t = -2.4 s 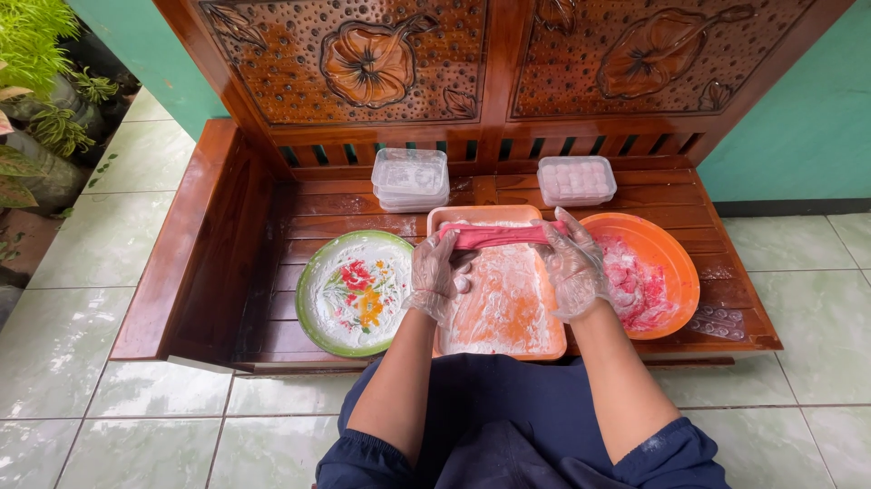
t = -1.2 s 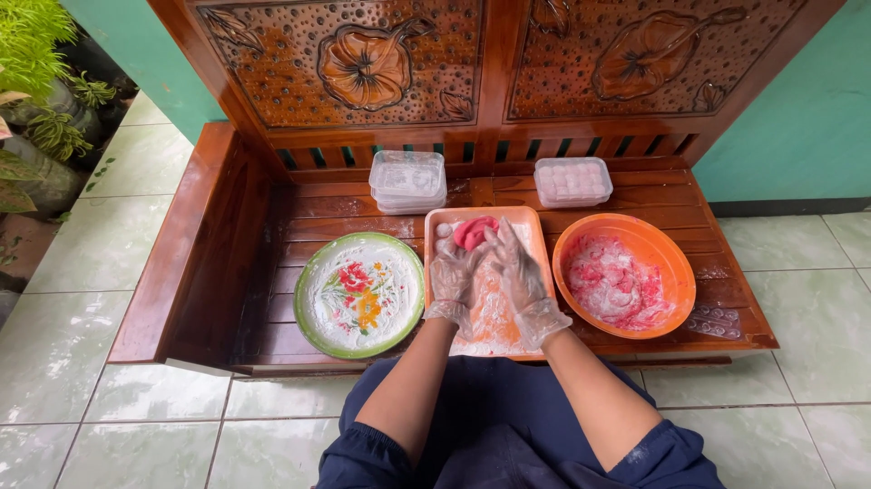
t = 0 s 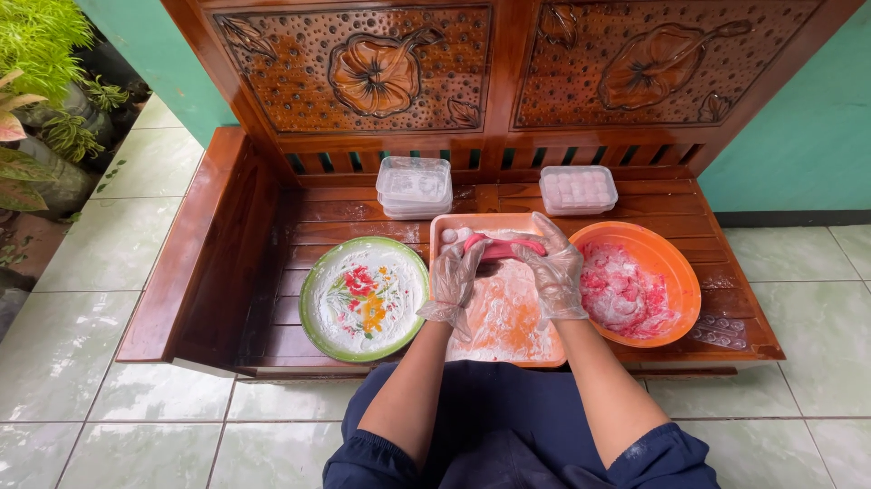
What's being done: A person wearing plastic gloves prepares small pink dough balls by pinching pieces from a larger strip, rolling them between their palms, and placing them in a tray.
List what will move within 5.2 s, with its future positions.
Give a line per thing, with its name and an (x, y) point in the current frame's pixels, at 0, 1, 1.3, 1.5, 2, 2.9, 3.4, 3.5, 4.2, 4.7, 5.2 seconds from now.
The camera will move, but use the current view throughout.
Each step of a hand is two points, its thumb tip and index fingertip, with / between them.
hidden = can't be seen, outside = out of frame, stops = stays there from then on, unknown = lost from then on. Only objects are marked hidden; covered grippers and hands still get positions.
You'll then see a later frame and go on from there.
pink dough piece: (501, 249) (496, 245) (503, 243) (504, 235) (494, 233) (490, 261) (482, 255) (483, 252) (488, 250) (504, 252) (502, 249)
left hand: (482, 244)/(478, 241) (444, 235)/(460, 245) (439, 238)/(465, 250) (436, 232)/(465, 232) (502, 242)/(495, 222) (502, 262)/(494, 250) (486, 261)/(487, 250) (480, 260)/(483, 245) (493, 252)/(472, 219) (508, 258)/(493, 241) (489, 247)/(485, 239)
right hand: (514, 248)/(540, 211) (544, 240)/(554, 214) (570, 226)/(558, 223) (589, 227)/(568, 228) (533, 243)/(528, 221) (500, 260)/(496, 247) (501, 262)/(494, 256) (504, 262)/(495, 255) (514, 255)/(530, 213) (508, 257)/(518, 238) (528, 246)/(535, 235)

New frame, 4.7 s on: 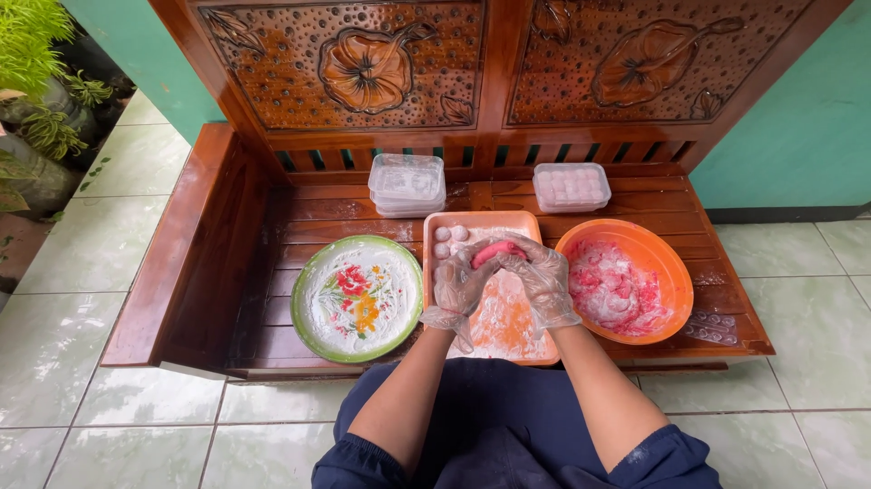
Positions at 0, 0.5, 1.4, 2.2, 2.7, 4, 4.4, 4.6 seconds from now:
pink dough piece: (497, 251) (495, 248) (492, 243) (502, 232) (473, 239) (495, 241) stops
left hand: (501, 258)/(486, 241) (482, 246)/(477, 238) (439, 235)/(452, 240) (438, 239)/(444, 228) (498, 239)/(479, 223) (473, 235)/(466, 234) (451, 229)/(461, 235) (431, 225)/(452, 237)
right hand: (501, 256)/(511, 237) (521, 245)/(528, 233) (538, 235)/(542, 225) (545, 227)/(542, 226) (499, 249)/(495, 224) (527, 233)/(528, 233) (548, 228)/(535, 230) (554, 227)/(538, 232)

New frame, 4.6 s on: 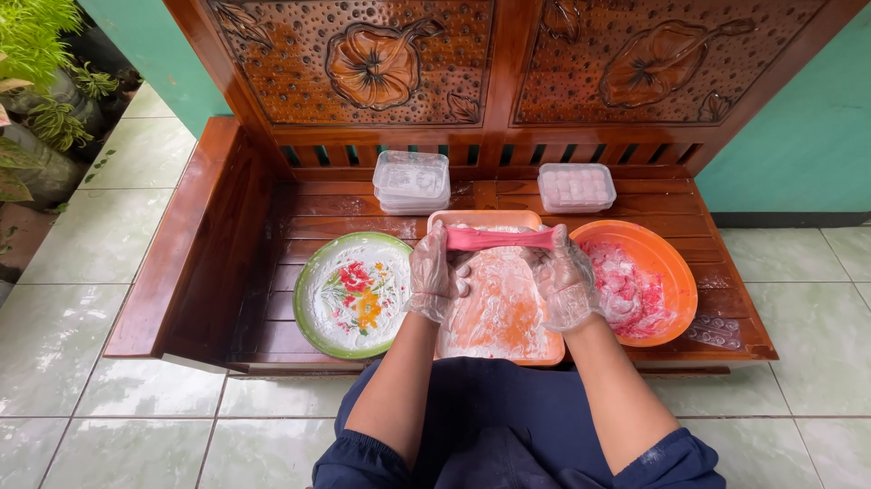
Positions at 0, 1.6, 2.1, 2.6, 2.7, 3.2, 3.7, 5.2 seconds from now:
pink dough piece: (499, 239) (482, 234) (505, 246) (513, 245) (512, 243) (495, 237) (489, 238) (493, 254)
left hand: (437, 222)/(457, 235) (486, 246)/(470, 231) (497, 248)/(487, 248) (502, 245)/(497, 242) (497, 241)/(493, 240) (450, 227)/(455, 234) (430, 229)/(451, 232) (505, 255)/(489, 240)
right hand: (561, 228)/(544, 231) (518, 241)/(505, 228) (500, 249)/(522, 225) (527, 233)/(547, 219) (529, 232)/(548, 218) (534, 233)/(548, 220) (548, 229)/(548, 223) (485, 262)/(490, 236)

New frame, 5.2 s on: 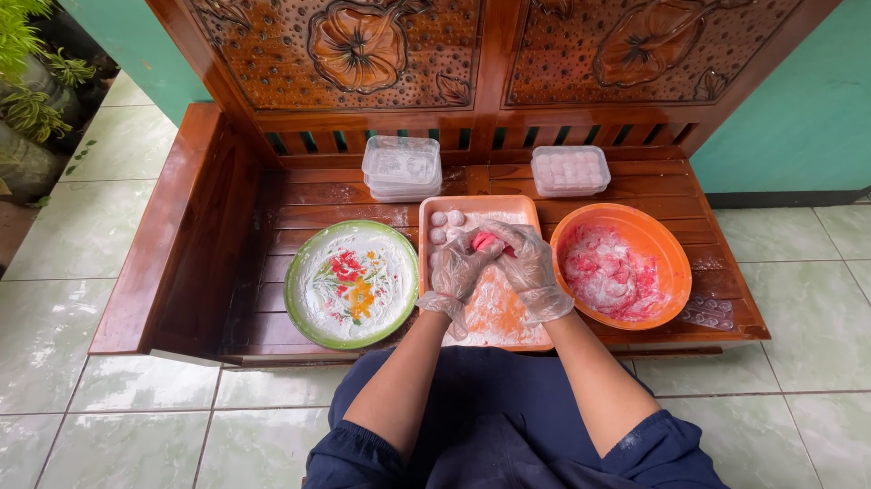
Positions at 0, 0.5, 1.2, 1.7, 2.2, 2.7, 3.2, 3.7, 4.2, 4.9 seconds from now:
left hand: (500, 243)/(483, 227) (487, 240)/(479, 229) (457, 231)/(451, 222) (426, 217)/(437, 226) (422, 224)/(448, 224) (483, 242)/(476, 221) (490, 243)/(472, 226) (481, 247)/(469, 234) (472, 241)/(464, 233) (446, 233)/(441, 225)
right hand: (479, 250)/(484, 224) (495, 251)/(497, 236) (514, 250)/(513, 235) (531, 243)/(531, 226) (529, 221)/(520, 218) (484, 230)/(492, 213) (491, 237)/(486, 226) (489, 255)/(494, 232) (507, 253)/(513, 231) (525, 248)/(531, 228)

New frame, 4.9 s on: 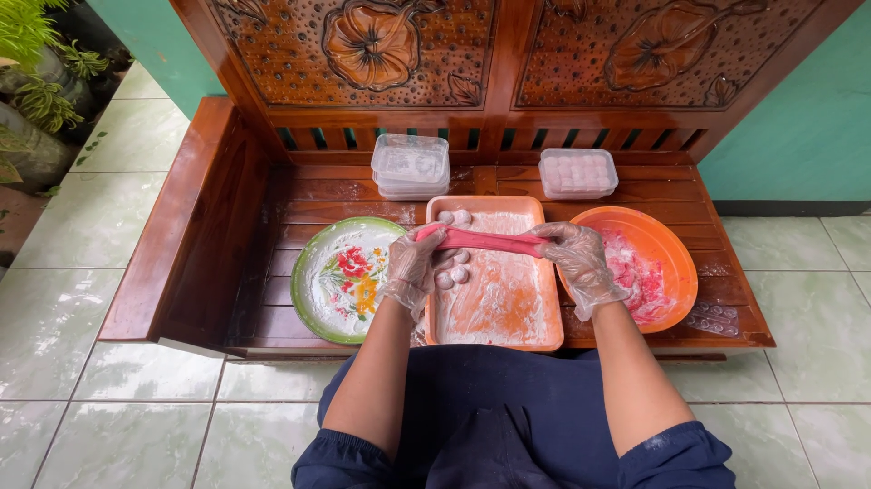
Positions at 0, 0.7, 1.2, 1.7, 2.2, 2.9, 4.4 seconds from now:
pink dough piece: (483, 240) (499, 226) (489, 235) (488, 231) (497, 250) (490, 251) (494, 224)
left hand: (454, 232)/(449, 224) (445, 223)/(459, 223) (484, 231)/(464, 218) (490, 235)/(466, 205) (501, 263)/(489, 231) (479, 247)/(473, 238) (490, 233)/(483, 215)
right hand: (532, 250)/(538, 230) (556, 221)/(566, 202) (499, 238)/(513, 204) (502, 238)/(516, 203) (492, 257)/(497, 236) (510, 259)/(518, 247) (503, 240)/(515, 213)

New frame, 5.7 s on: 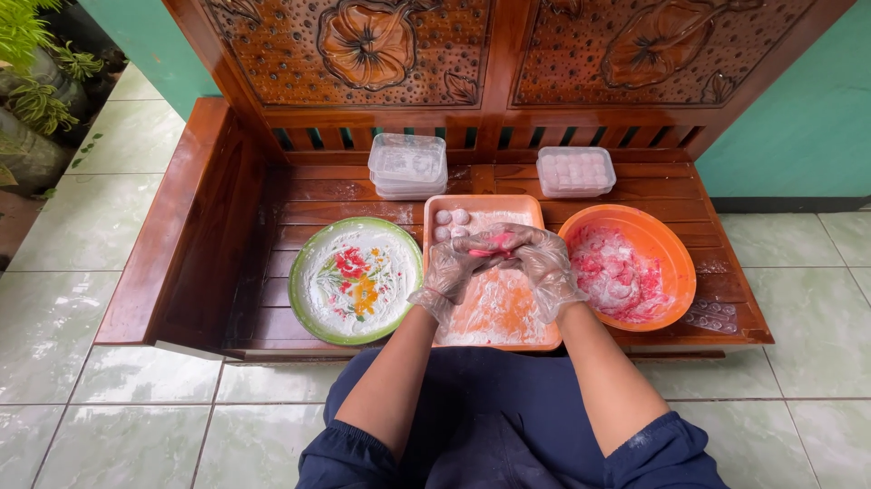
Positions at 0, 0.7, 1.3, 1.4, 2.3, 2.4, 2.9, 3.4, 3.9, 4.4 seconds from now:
pink dough piece: (494, 244) (486, 229) (492, 241) (494, 241) (494, 242) (495, 244) (521, 259) (530, 246) (538, 273) hidden
left hand: (497, 252)/(492, 245) (477, 230)/(468, 224) (490, 254)/(473, 225) (492, 250)/(478, 229) (467, 238)/(460, 231) (465, 240)/(462, 235) (420, 206)/(424, 207) (459, 202)/(453, 201) (465, 201)/(460, 201) (471, 202)/(456, 202)
right hand: (506, 246)/(506, 244) (500, 247)/(514, 206) (494, 253)/(500, 225) (496, 249)/(500, 228) (529, 238)/(533, 227) (527, 238)/(530, 228) (516, 250)/(518, 237) (528, 273)/(530, 264) (535, 311)/(534, 302) (547, 293)/(543, 284)

